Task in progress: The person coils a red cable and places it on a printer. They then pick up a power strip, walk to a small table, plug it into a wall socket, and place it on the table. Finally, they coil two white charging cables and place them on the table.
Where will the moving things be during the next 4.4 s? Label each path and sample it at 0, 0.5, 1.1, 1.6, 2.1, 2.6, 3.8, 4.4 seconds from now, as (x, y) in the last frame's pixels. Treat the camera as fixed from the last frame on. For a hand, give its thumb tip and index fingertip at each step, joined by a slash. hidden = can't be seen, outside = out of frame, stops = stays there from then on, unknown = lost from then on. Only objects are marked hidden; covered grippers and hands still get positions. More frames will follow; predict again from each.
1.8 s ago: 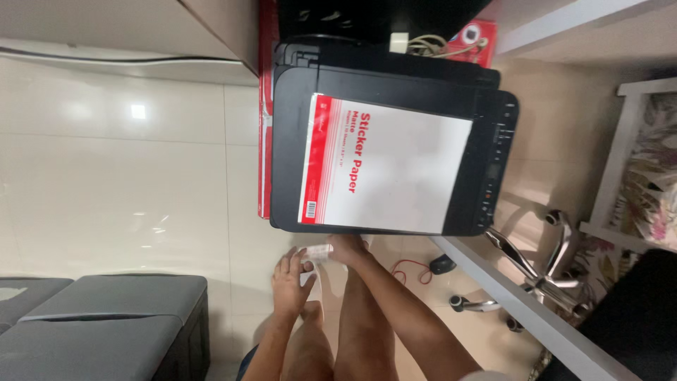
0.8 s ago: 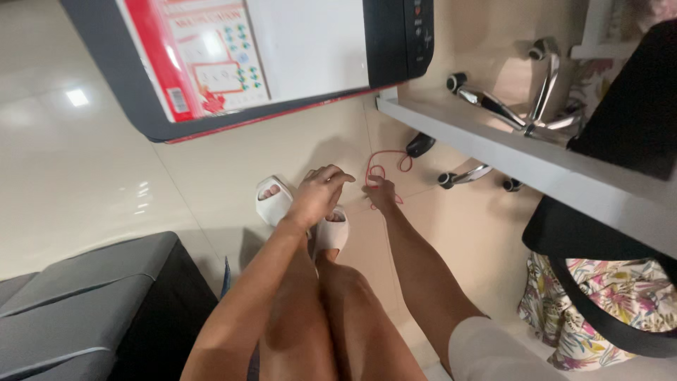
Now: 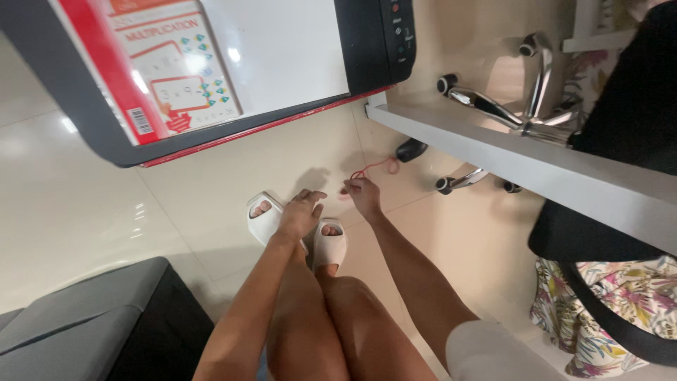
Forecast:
red cable with black mouse: (376, 169) (313, 252) hidden hidden hidden hidden hidden hidden
left hand: (320, 206)/(323, 196) (330, 251)/(335, 240) unknown
right hand: (345, 185)/(345, 180) (315, 307)/(311, 298) unknown

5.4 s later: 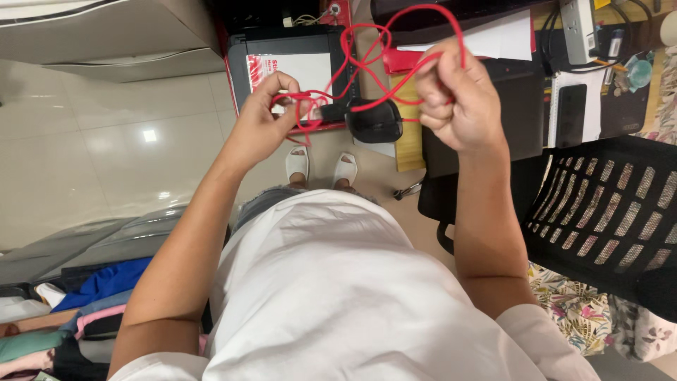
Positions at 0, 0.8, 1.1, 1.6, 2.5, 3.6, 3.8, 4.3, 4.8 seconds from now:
red cable with black mouse: (365, 85) (343, 97) (323, 99) (357, 106) (374, 132) (366, 138) (376, 148) (371, 133) (351, 123)
left hand: (306, 104)/(296, 99) (202, 93)/(200, 86) (242, 132)/(257, 121) (354, 112)/(352, 110) (378, 181)/(372, 173) (346, 109)/(328, 120) (348, 132)/(337, 147) (353, 142)/(347, 138) (294, 88)/(298, 109)
right hand: (455, 55)/(431, 70) (505, 71)/(468, 108) (443, 60)/(398, 89) (389, 72)/(375, 119) (441, 114)/(395, 60) (374, 135)/(351, 147) (417, 120)/(377, 117) (360, 129)/(366, 84) (366, 136)/(368, 108)

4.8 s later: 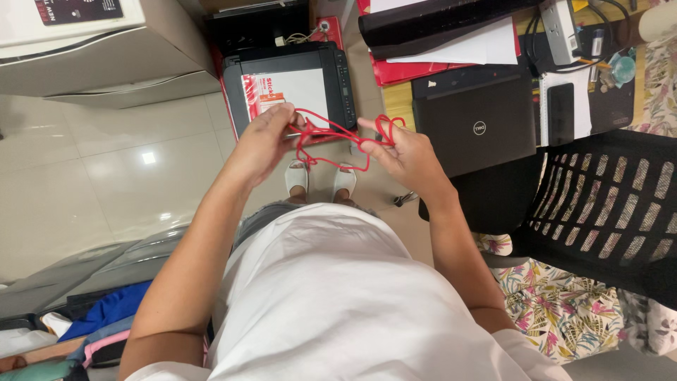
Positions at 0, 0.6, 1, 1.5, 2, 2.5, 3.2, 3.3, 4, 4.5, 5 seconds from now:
red cable with black mouse: (347, 137) (375, 127) (372, 149) (393, 140) (375, 142) (373, 141) (393, 139) (391, 137) (387, 159) (383, 136) (385, 139)
left hand: (289, 107)/(294, 126) (226, 103)/(236, 118) (315, 146)/(312, 117) (359, 173)/(364, 155) (357, 122)/(348, 118) (371, 193)/(357, 188) (371, 184)/(356, 185) (376, 191)/(357, 191) (338, 157)/(335, 153) (276, 104)/(282, 114) (236, 101)/(231, 85)
right hand: (362, 148)/(362, 122) (454, 117)/(451, 142) (397, 132)/(387, 155) (407, 122)/(393, 97) (369, 149)/(357, 146) (395, 169)/(364, 104) (412, 118)/(394, 96) (404, 112)/(390, 85) (409, 142)/(410, 173) (411, 114)/(405, 135) (411, 124)/(409, 148)

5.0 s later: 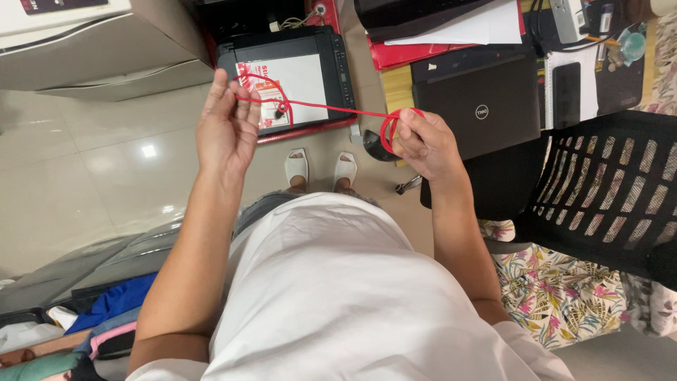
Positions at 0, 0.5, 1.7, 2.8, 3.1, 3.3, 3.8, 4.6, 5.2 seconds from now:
red cable with black mouse: (383, 125) (380, 130) (373, 129) (375, 119) (371, 135) (396, 123) (369, 136) (366, 135) (360, 122)
left hand: (227, 89)/(221, 72) (284, 126)/(274, 120) (322, 120)/(335, 105) (363, 164)/(364, 159) (342, 106)/(337, 117) (343, 142)/(335, 145) (368, 129)/(347, 119) (370, 121)/(360, 120) (361, 107)/(354, 102)
right hand: (410, 109)/(408, 134) (413, 111)/(407, 138) (394, 111)/(386, 138) (365, 179)/(360, 101) (370, 131)/(352, 150) (429, 102)/(390, 77) (362, 143)/(356, 155) (390, 106)/(378, 142) (387, 110)/(368, 120)

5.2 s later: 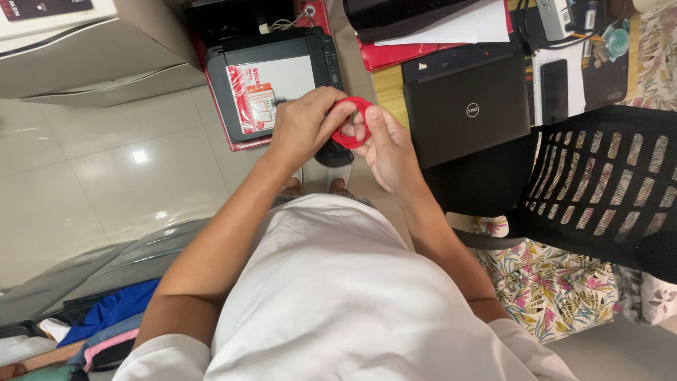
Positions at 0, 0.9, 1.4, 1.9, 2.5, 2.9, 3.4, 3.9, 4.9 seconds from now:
red cable with black mouse: (351, 124) (359, 120) (348, 127) (377, 127) (350, 134) (354, 130) (337, 137) (375, 126) (340, 126)
left hand: (352, 109)/(345, 103) (316, 116)/(323, 113) (345, 137)/(338, 128) (318, 134)/(322, 123) (293, 108)/(294, 102) (326, 135)/(323, 131) (337, 132)/(316, 105) (294, 130)/(292, 129) (333, 135)/(329, 126)
right hand: (378, 110)/(359, 121) (385, 108)/(371, 115) (372, 115)/(358, 106) (400, 103)/(384, 121) (367, 118)/(355, 104) (375, 113)/(359, 116) (354, 122)/(337, 108) (401, 103)/(379, 116) (361, 113)/(348, 127)

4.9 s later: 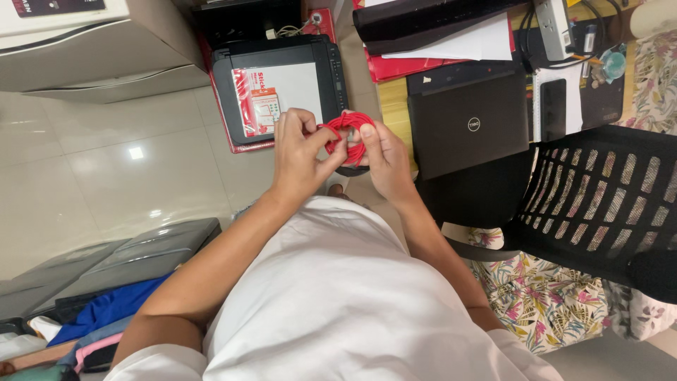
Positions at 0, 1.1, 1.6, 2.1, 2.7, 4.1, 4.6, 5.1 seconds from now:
red cable with black mouse: (349, 138) (380, 130) (373, 136) (370, 135) (356, 123) (361, 128) (369, 129) (360, 135)
left hand: (342, 145)/(339, 137) (342, 139)/(344, 128) (349, 155)/(349, 144) (349, 140)/(346, 130) (349, 138)/(355, 112) (351, 139)/(359, 101) (355, 149)/(350, 127) (353, 155)/(336, 135)
right hand: (371, 126)/(356, 138) (378, 130)/(385, 127) (361, 143)/(375, 115) (359, 141)/(359, 134) (358, 121)/(354, 122) (371, 128)/(363, 124) (362, 134)/(360, 129) (357, 140)/(353, 136)

